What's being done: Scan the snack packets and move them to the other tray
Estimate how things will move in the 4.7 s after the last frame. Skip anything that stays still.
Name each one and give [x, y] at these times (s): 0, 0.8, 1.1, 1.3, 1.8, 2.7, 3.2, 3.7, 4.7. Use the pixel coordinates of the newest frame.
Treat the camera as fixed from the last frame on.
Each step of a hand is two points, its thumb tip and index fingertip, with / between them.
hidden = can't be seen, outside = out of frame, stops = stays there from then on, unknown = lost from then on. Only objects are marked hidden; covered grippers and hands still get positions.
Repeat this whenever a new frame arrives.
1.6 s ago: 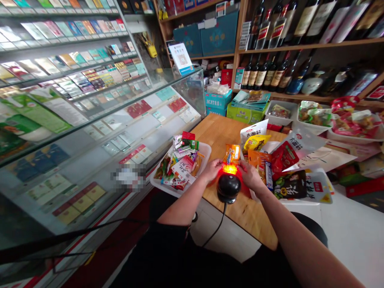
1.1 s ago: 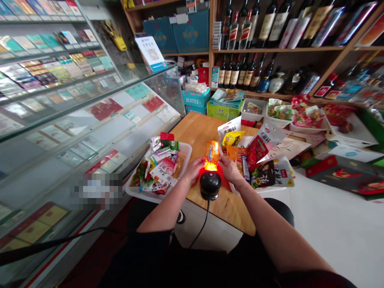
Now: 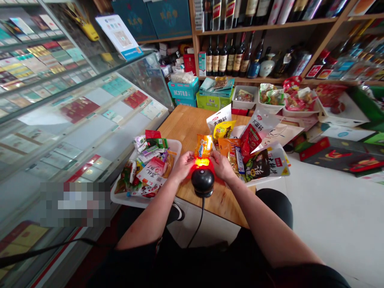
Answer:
small orange snack packet: [204, 149] [204, 149] [202, 152] [204, 149] [206, 146] [201, 149] [226, 164] [238, 167] [237, 170]
left hand: [198, 161]/[197, 157] [197, 159]/[196, 156] [193, 159]/[194, 157] [195, 158]/[195, 157] [197, 158]/[197, 156] [191, 159]/[193, 158] [212, 164]/[215, 164] [228, 161]/[232, 161] [220, 257]/[219, 268]
right hand: [210, 157]/[209, 160] [210, 158]/[209, 160] [208, 159]/[206, 161] [209, 157]/[210, 162] [208, 158]/[210, 158] [207, 159]/[206, 161] [227, 166]/[225, 161] [245, 182]/[250, 170] [222, 238]/[220, 242]

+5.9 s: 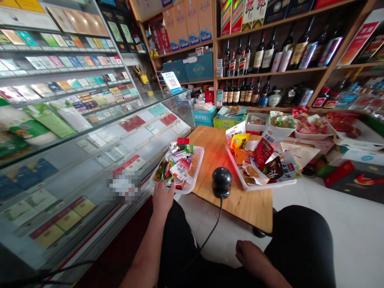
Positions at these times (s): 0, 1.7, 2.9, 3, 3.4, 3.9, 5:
clear packet with long orange snack: hidden [195, 150] [209, 142] [211, 143] [217, 145] [218, 147] [249, 146]
white plastic tray of small snacks: [178, 168] [183, 160] stops
left hand: [174, 183]/[168, 181] [191, 154]/[191, 158] [205, 157]/[207, 157] [207, 158]/[210, 160] [214, 162]/[217, 163] [215, 163]/[218, 165] [223, 158]/[227, 155]

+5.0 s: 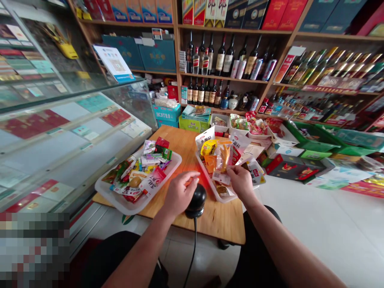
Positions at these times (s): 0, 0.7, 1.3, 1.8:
clear packet with long orange snack: [223, 158] [233, 157] [238, 177] [238, 177]
left hand: [198, 179]/[202, 174] [238, 182]/[240, 174] [223, 196]/[221, 187] [148, 191]/[144, 187]
right hand: [228, 169]/[226, 171] [237, 167]/[235, 170] [230, 188]/[226, 189] [205, 231]/[203, 237]

